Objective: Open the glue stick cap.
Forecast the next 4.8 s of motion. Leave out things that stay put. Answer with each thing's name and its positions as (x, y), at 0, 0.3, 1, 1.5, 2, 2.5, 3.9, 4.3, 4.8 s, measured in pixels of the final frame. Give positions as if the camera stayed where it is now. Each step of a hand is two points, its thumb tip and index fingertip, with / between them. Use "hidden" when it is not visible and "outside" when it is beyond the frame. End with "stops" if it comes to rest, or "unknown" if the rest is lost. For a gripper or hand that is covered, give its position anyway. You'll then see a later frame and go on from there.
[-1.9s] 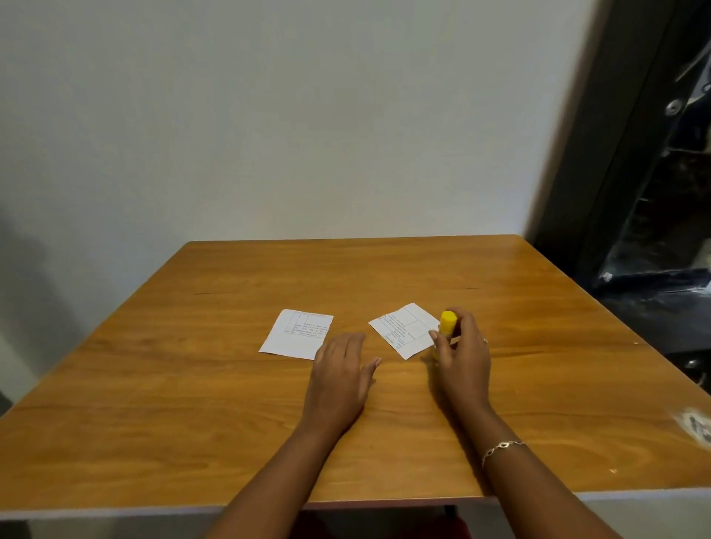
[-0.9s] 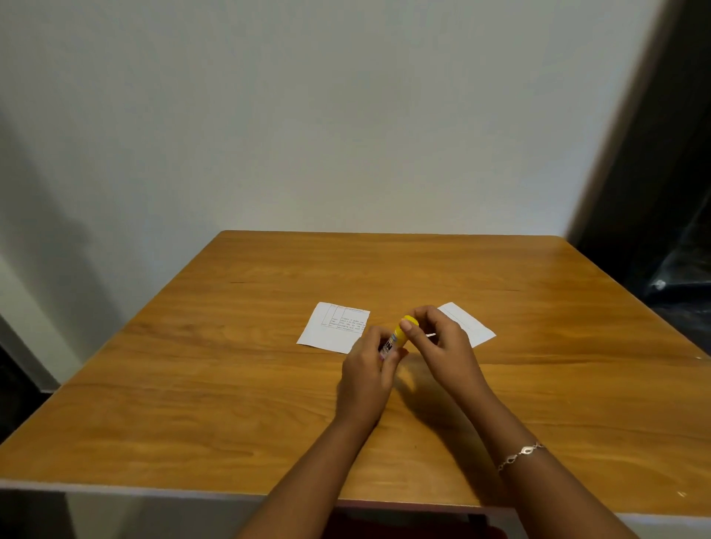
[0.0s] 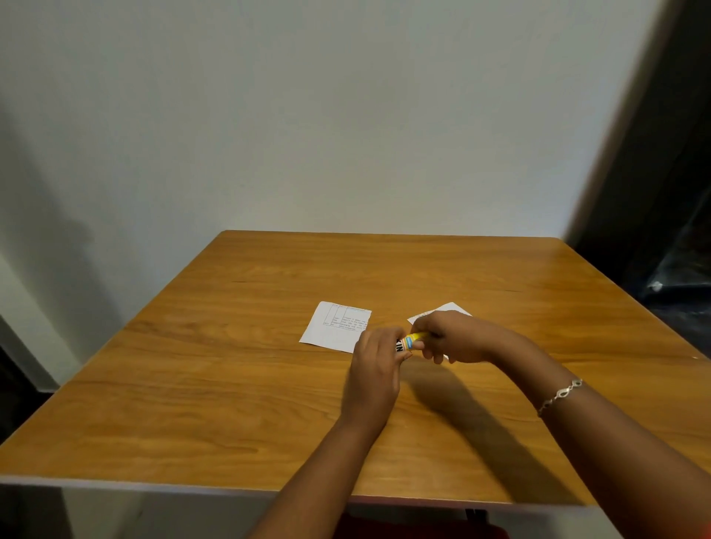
glue stick tube: (401, 346) (414, 348) (402, 346) (397, 341) (399, 340) (392, 336) (400, 341) (393, 338) (388, 338)
yellow glue stick cap: (419, 338) (427, 341) (420, 332) (415, 326) (415, 327) (400, 317) (431, 303) (431, 353) (432, 358)
left hand: (403, 347)/(404, 331) (411, 353)/(407, 346) (412, 348)/(409, 345) (409, 340)/(413, 345) (407, 338)/(418, 345) (398, 334)/(406, 343) (409, 344)/(415, 338) (405, 342)/(403, 328) (405, 342)/(392, 331)
right hand: (413, 341)/(414, 347) (427, 346)/(429, 356) (407, 334)/(420, 331) (405, 338)/(409, 321) (408, 338)/(401, 310) (405, 329)/(405, 319) (437, 302)/(420, 290) (423, 361)/(422, 345) (402, 368)/(408, 328)

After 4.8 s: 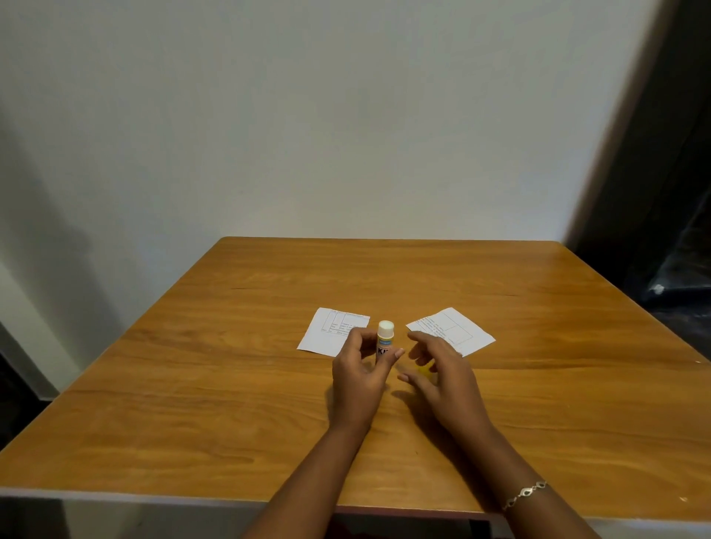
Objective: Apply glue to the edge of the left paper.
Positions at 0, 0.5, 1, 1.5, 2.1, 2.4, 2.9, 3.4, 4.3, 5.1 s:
left hand: (401, 349)/(387, 338) (397, 348)/(380, 347) (391, 345)/(391, 334) (387, 344)/(393, 331) (371, 339)/(383, 338) (396, 351)/(391, 342) (390, 341)/(399, 335) (393, 343)/(400, 336) (392, 347)/(392, 339) (387, 337)/(390, 339)
right hand: (398, 375)/(404, 334) (379, 369)/(387, 363) (378, 370)/(367, 362) (380, 370)/(371, 357) (376, 373)/(366, 362) (379, 372)/(368, 358) (376, 371)/(367, 362) (377, 371)/(364, 364) (378, 376)/(380, 366) (373, 368)/(362, 365)

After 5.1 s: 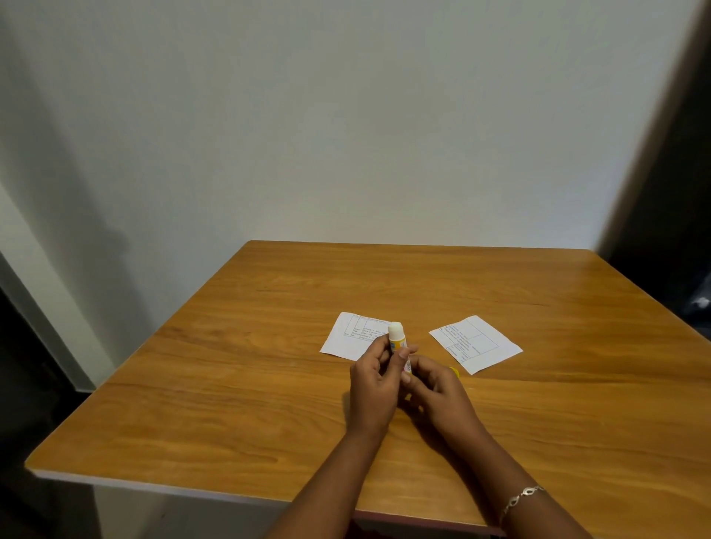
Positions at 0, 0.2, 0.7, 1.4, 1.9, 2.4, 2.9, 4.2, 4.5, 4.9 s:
glue stick tube: (400, 348) (400, 349) (398, 348) (402, 347) (400, 346) (397, 348) (399, 349) (411, 353) stops
left hand: (412, 343)/(415, 345) (410, 351)/(409, 347) (409, 350)/(406, 345) (412, 346)/(409, 348) (411, 345)/(409, 348) (406, 349)/(403, 345) (409, 349)/(406, 348) (401, 341)/(413, 341) (392, 344)/(388, 340) (393, 365)/(386, 372)
right hand: (396, 374)/(386, 370) (393, 384)/(400, 377) (395, 382)/(397, 371) (398, 381)/(400, 377) (397, 380)/(402, 375) (393, 381)/(402, 377) (393, 383)/(403, 382) (402, 374)/(394, 367) (408, 370)/(402, 355) (404, 369)/(400, 358)

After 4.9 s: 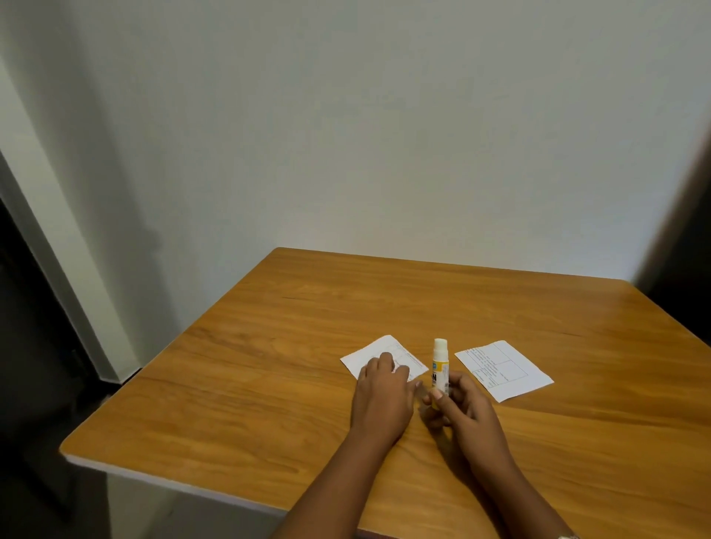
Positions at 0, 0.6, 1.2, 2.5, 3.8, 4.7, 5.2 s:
glue stick tube: (440, 372) (437, 350) (391, 317) (373, 330) (422, 345) (418, 360) (420, 383)
white paper square with writing: (384, 362) (379, 381) stops
left hand: (417, 384)/(408, 391) (389, 388)/(397, 378) (402, 387)/(399, 377) (399, 382)/(397, 372) (399, 381)/(396, 368) (397, 382)/(396, 371) (391, 381)/(396, 372)
right hand: (429, 390)/(426, 378) (439, 362)/(440, 349) (391, 308)/(390, 314) (365, 327)/(371, 332) (416, 337)/(419, 341) (409, 355)/(414, 357) (408, 380)/(414, 383)

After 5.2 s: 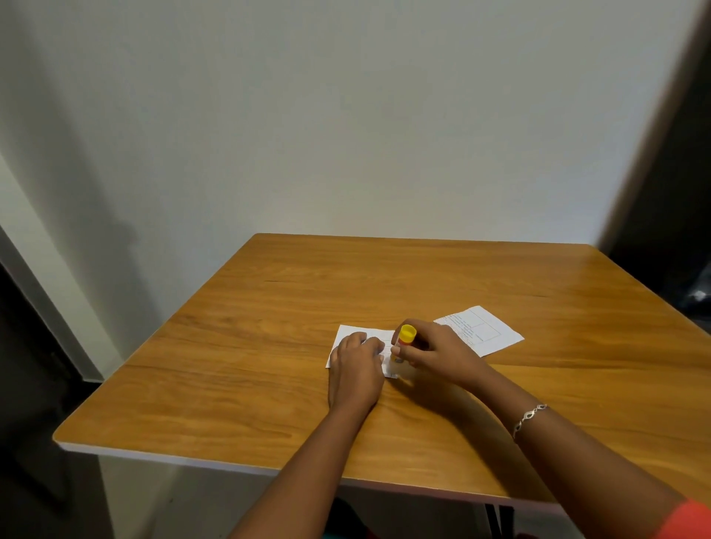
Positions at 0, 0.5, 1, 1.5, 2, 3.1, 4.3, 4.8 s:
glue stick tube: (402, 347) (439, 351) (441, 353) (438, 343) (396, 312) (393, 320) (411, 355) (429, 336)
white paper square with writing: (364, 351) (369, 352) (372, 368) (369, 360) (370, 360) (369, 358) (370, 359) (370, 367)
left hand: (377, 350)/(381, 341) (377, 350)/(379, 339) (375, 341)/(376, 335) (374, 354)/(371, 343) (378, 353)/(372, 339) (377, 352)/(372, 338) (374, 355)/(373, 342) (377, 355)/(360, 345)
right hand: (391, 345)/(397, 347) (440, 344)/(430, 340) (443, 345)/(432, 343) (427, 346)/(427, 330) (388, 310)/(389, 313) (384, 320)/(388, 322) (401, 356)/(403, 357) (421, 331)/(422, 336)

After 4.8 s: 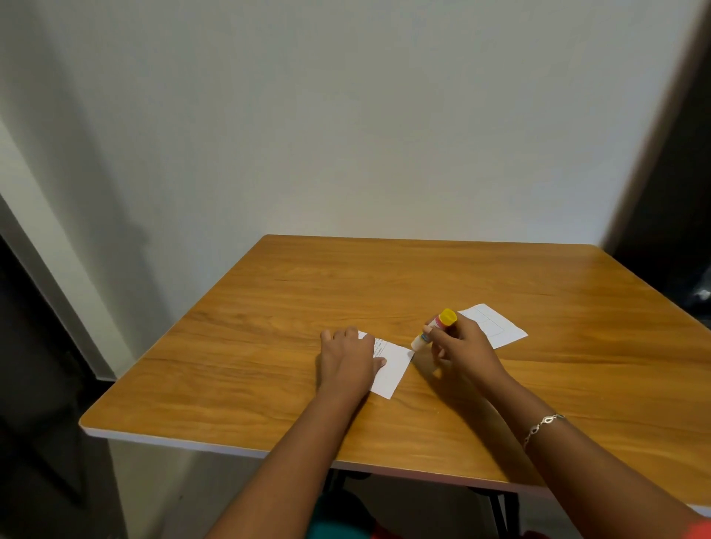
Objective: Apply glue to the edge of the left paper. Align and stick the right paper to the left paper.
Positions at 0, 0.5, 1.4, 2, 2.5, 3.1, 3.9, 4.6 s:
glue stick tube: (433, 330) (417, 334) (397, 372) (480, 369) (519, 352) hidden hidden (531, 334)
left hand: (383, 350)/(367, 340) (381, 349)/(367, 334) (381, 348)/(366, 337) (389, 343)/(380, 337) (391, 342)/(385, 334) (390, 349)/(383, 344) (393, 342)/(386, 335) (391, 344)/(384, 337)
right hand: (425, 326)/(427, 331) (408, 330)/(411, 332) (385, 373)/(383, 368) (475, 371)/(475, 352) (510, 361)/(512, 341) (499, 319)/(490, 316) (495, 328)/(495, 317) (533, 347)/(535, 338)

